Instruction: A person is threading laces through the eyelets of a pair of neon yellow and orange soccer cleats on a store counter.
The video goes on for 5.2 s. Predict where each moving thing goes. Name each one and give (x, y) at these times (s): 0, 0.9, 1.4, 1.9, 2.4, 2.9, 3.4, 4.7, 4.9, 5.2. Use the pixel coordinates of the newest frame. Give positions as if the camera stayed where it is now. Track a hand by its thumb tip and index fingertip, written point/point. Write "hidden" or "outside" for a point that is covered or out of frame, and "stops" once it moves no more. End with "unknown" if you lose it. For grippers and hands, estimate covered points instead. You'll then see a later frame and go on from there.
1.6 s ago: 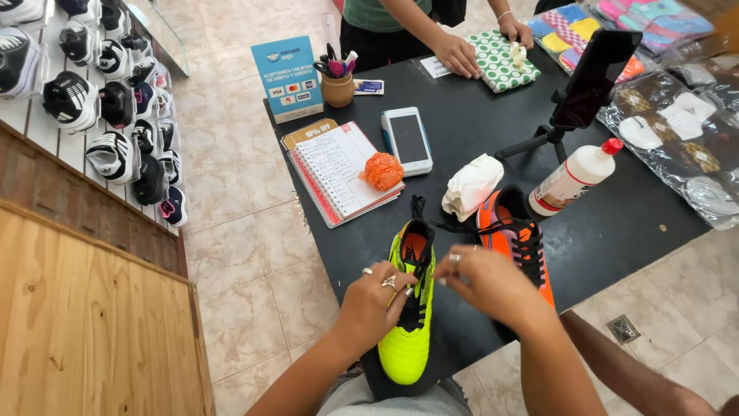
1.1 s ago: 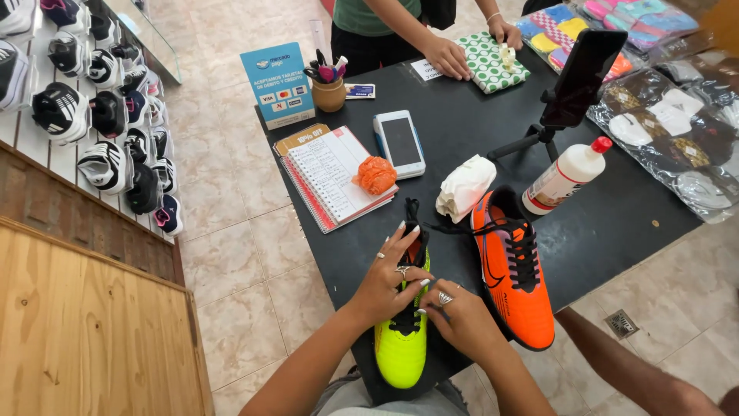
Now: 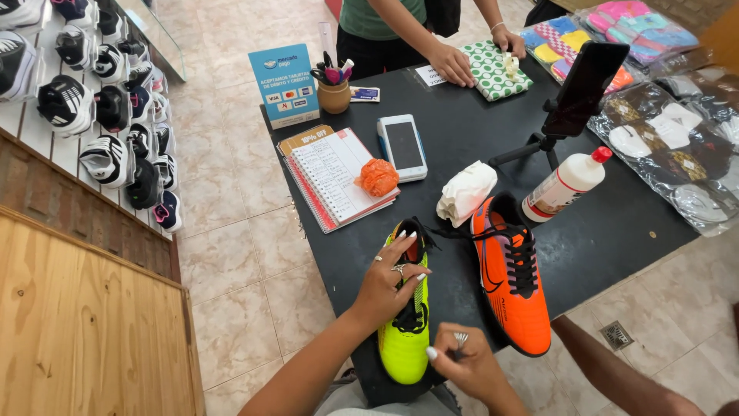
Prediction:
left hand: (419, 274)/(428, 272) (419, 275)/(429, 271) (415, 276)/(430, 269) (417, 275)/(431, 276) (417, 275)/(430, 275) (407, 276)/(409, 273) (407, 293)/(419, 284) (394, 304)/(377, 318) (401, 326)/(383, 340) (392, 296)/(374, 316)
right hand: (425, 348)/(444, 365) (442, 377)/(460, 384) (417, 312)/(437, 324) (470, 389)/(499, 387) (425, 323)/(449, 333) (437, 334)/(449, 323) (444, 298)/(439, 310) (404, 296)/(397, 291) stops

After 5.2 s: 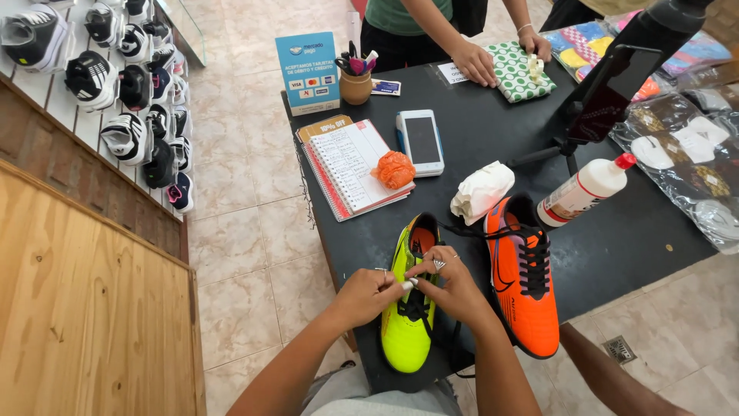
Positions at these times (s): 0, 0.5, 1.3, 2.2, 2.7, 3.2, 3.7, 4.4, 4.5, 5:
black shoelace: (416, 306) (417, 307) (413, 308) (408, 307) (413, 309) (401, 316) (409, 315) (453, 280) (470, 241) (423, 277)
left hand: (405, 283)/(386, 302) (404, 292)/(391, 304) (406, 295)/(389, 304) (370, 302)/(355, 312) (407, 304)/(392, 297) (339, 281)/(334, 288) (379, 347)/(361, 335) (349, 316)/(360, 325) (367, 308)/(367, 321) (393, 317)/(402, 307)
right hand: (416, 281)/(410, 275) (416, 281)/(411, 273) (414, 281)/(409, 273) (416, 282)/(411, 274) (417, 284)/(411, 275) (420, 282)/(423, 270) (425, 364)/(440, 357) (551, 266)/(531, 268) (553, 182)/(549, 185) (478, 234)/(477, 229)

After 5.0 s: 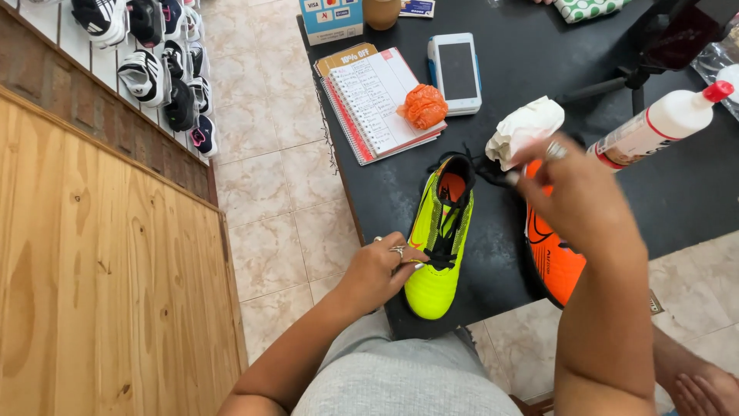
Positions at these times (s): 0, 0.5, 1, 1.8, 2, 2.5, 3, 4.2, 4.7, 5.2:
black shoelace: (450, 225) (447, 244) (442, 250) (444, 253) (444, 253) (446, 264) (442, 256) (459, 287) (444, 260) (448, 250)
left hand: (416, 266)/(426, 256) (444, 268)/(451, 233) (455, 290)/(463, 233) (452, 292)/(461, 233) (453, 295)/(460, 232) (452, 295)/(461, 232) (453, 296)/(461, 233) (449, 298)/(459, 232) (416, 249)/(425, 244) (425, 249)/(436, 248)
right hand: (518, 179)/(517, 174) (459, 263)/(455, 253) (457, 275)/(455, 268) (448, 302)/(441, 287) (493, 248)/(480, 261) (465, 340)/(480, 348) (457, 263)/(470, 279) (523, 255)/(529, 278) (478, 268)/(486, 253) (479, 227)/(483, 227)

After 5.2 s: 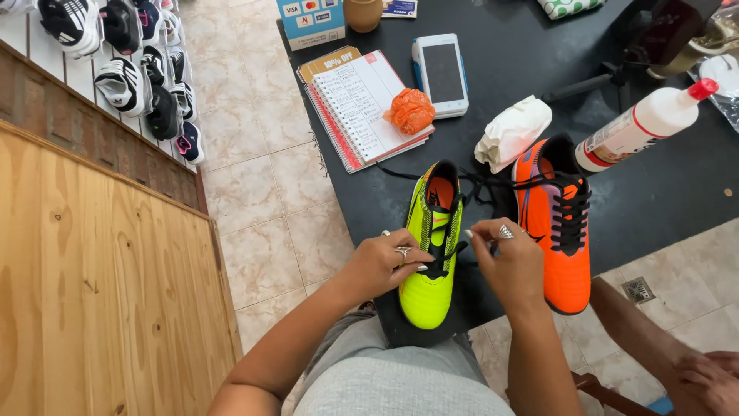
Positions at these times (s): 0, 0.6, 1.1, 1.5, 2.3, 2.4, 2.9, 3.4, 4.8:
black shoelace: (442, 259) (438, 255) (434, 258) (429, 260) (424, 270) (428, 268) (419, 278) (417, 281) (398, 282)
left hand: (419, 259)/(430, 257) (425, 268)/(427, 269) (421, 285)/(428, 282) (424, 258)/(403, 269) (419, 265)/(405, 275) (420, 310)/(406, 317) (421, 262)/(404, 272) (417, 272)/(393, 270) (401, 238)/(403, 257)
right hand: (472, 233)/(477, 233) (439, 262)/(424, 241) (442, 264)/(424, 243) (440, 265)/(421, 240) (441, 266)/(423, 240) (440, 266)/(423, 242) (441, 266)/(422, 240) (440, 266)/(422, 241) (438, 258)/(430, 248)

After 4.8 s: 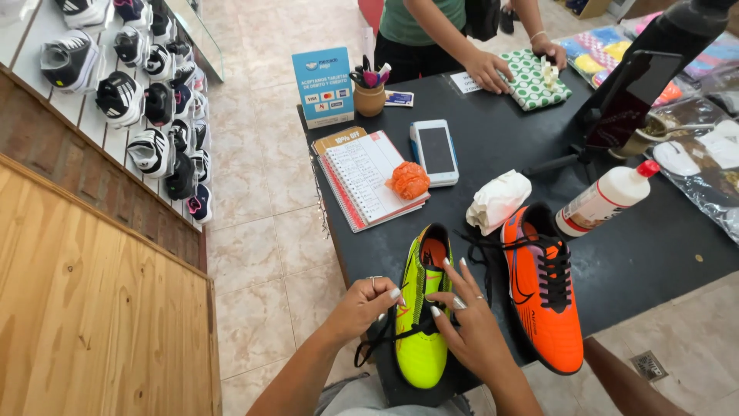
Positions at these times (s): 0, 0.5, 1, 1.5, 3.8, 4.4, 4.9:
neon yellow soccer cleat: (424, 306) (426, 306) (424, 346) (426, 308) (435, 287) (439, 289) (431, 290)
black shoelace: (397, 333) (393, 327) (579, 290) (491, 218) (430, 395) (418, 408) (420, 382)
left hand: (400, 290)/(402, 309) (383, 264)/(392, 263) (530, 324)/(549, 326) (427, 286)/(423, 267) outside (443, 353)/(447, 343) (426, 348)/(432, 351)
right hand: (435, 310)/(427, 301) (452, 331)/(451, 297) (442, 329)/(447, 314) (544, 153)/(538, 138) (413, 373)/(402, 357) (445, 371)/(427, 381) (428, 333)/(420, 290)

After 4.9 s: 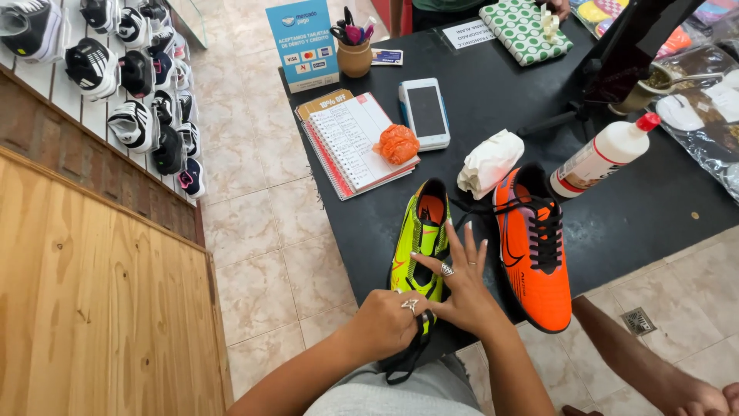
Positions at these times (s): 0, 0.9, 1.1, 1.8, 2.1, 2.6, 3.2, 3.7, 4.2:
neon yellow soccer cleat: (420, 257) (418, 255) (416, 252) (420, 245) (420, 245) (420, 245) (420, 245) (421, 244) (407, 244)
black shoelace: (411, 347) (379, 349) (416, 350) (407, 302) (412, 319) (445, 293) (474, 266) (469, 219) (469, 219)
left hand: (417, 314)/(423, 316) outside outside (404, 280)/(395, 286) (399, 273)/(394, 287) (386, 236)/(390, 252) (463, 260)/(477, 245) (437, 302)/(441, 258) (422, 302)/(421, 262)
right hand: (421, 299)/(411, 257) (412, 302)/(412, 255) (411, 299)/(412, 253) (440, 282)/(440, 277) (450, 280)/(448, 283) (517, 263)/(522, 261) (483, 256)/(471, 253) (448, 290)/(442, 235) (419, 292)/(426, 250)

